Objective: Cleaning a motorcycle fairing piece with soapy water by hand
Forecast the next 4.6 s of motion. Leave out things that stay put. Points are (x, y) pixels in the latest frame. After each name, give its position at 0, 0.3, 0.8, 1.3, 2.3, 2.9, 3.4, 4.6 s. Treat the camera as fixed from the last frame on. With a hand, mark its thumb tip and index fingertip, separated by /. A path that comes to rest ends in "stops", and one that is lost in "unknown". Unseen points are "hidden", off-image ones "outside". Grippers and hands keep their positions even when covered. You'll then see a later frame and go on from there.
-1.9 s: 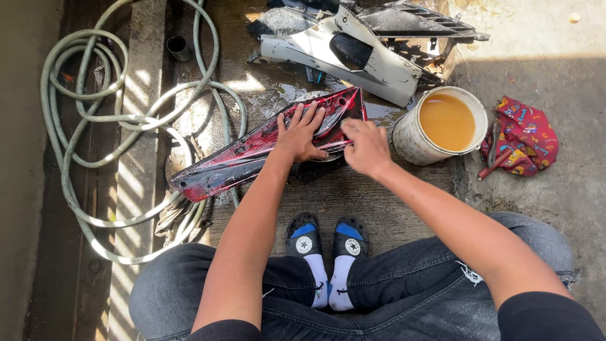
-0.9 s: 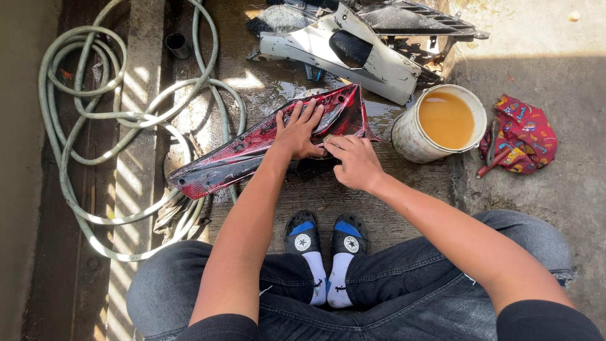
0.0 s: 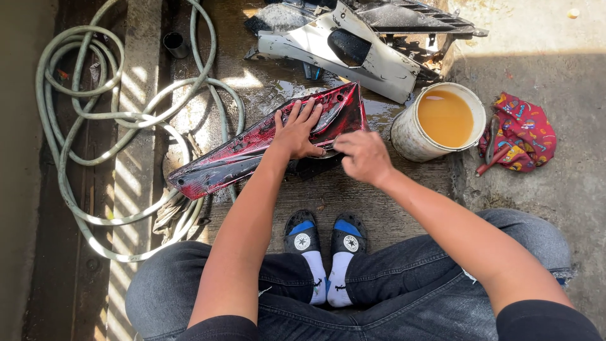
right hand: (349, 154)/(334, 147) (344, 157)/(329, 145) (344, 143)/(330, 130) (349, 128)/(341, 110) (338, 153)/(325, 135) (346, 124)/(340, 108) (343, 137)/(336, 119) (342, 142)/(335, 118)

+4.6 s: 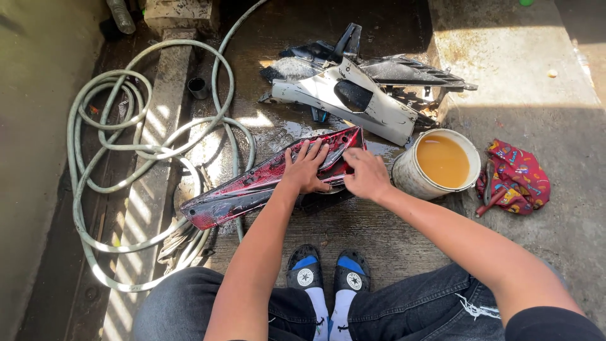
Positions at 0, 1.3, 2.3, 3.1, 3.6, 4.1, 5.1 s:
right hand: (349, 176)/(343, 155) (348, 184)/(339, 163) (350, 153)/(357, 133) (351, 177)/(349, 155) (342, 190)/(335, 166) (339, 195)/(329, 170) (354, 189)/(345, 169)

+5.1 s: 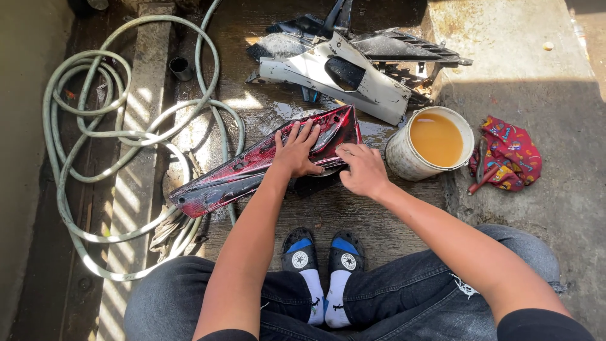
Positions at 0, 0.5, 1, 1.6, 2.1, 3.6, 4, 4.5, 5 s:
red and black motorcycle fairing: (269, 162) (269, 161) (270, 162) (268, 162) (270, 164) (274, 160) (290, 155) (302, 152) (307, 145)
small scrubbing pad: hidden hidden hidden (355, 154) (451, 137) (330, 151) (349, 134) stops
left hand: (322, 170)/(317, 127) (323, 170)/(318, 126) (323, 170)/(318, 127) (322, 170)/(317, 126) (323, 171)/(318, 127) (290, 184)/(284, 135) (315, 183)/(308, 132) (318, 177)/(311, 131) (321, 176)/(310, 131)
right hand: (347, 173)/(338, 154) (340, 182)/(329, 160) (340, 187)/(326, 166) (364, 171)/(352, 154) (440, 130)/(441, 119) (338, 155)/(330, 151) (357, 139)/(348, 136) (357, 144)/(347, 141) (355, 144)/(345, 138)

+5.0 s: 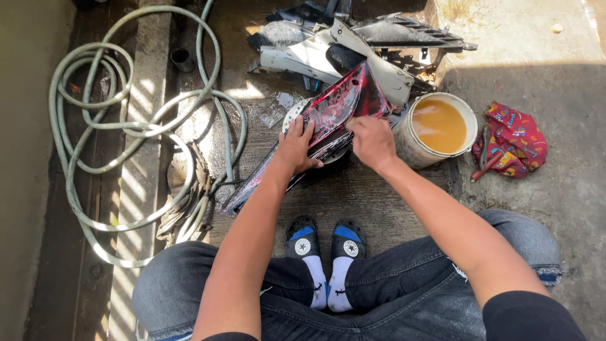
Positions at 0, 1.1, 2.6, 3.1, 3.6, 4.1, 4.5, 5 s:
small scrubbing pad: (350, 125) (326, 146) (339, 135) (322, 145) (328, 142) (334, 138) (338, 136) (354, 127)
right hand: (357, 134)/(347, 128) (337, 155)/(325, 151) (348, 143)/(337, 139) (330, 153)/(320, 149) (338, 149)/(326, 140) (352, 141)/(339, 128) (350, 148)/(335, 140) (363, 144)/(350, 130)

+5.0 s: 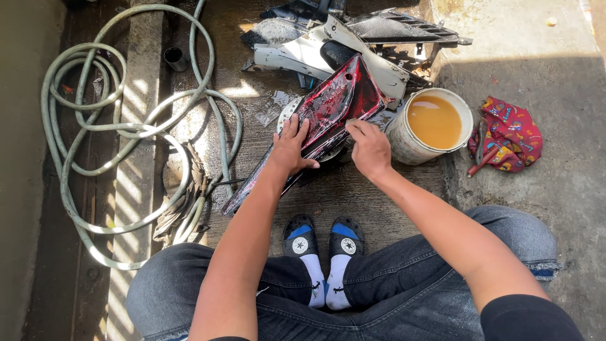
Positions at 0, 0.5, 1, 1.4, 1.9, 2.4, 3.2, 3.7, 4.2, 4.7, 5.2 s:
small scrubbing pad: (349, 124) hidden hidden hidden (323, 156) (343, 132) hidden hidden hidden hidden hidden
right hand: (359, 141)/(346, 127) (352, 144)/(339, 133) (338, 156)/(321, 146) (335, 158)/(321, 150) (337, 162)/(320, 155) (353, 142)/(339, 132) (348, 141)/(334, 130) (358, 137)/(343, 128) (394, 115)/(384, 104) (421, 117)/(417, 109) (447, 110)/(435, 116)

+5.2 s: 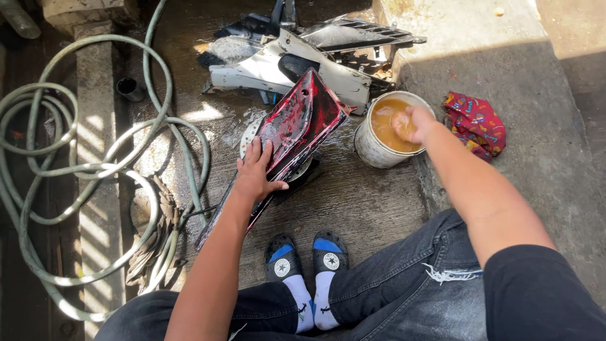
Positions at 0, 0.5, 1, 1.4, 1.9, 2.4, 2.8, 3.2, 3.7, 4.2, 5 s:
right hand: (411, 109)/(400, 116) (298, 123)/(314, 102) (295, 137)/(310, 111) (336, 137)/(331, 148) (398, 115)/(404, 123) (315, 78)/(307, 76) (291, 160)/(287, 134) (274, 115)/(281, 96) (317, 120)/(307, 101) (382, 129)/(391, 128) (370, 143)/(376, 142)

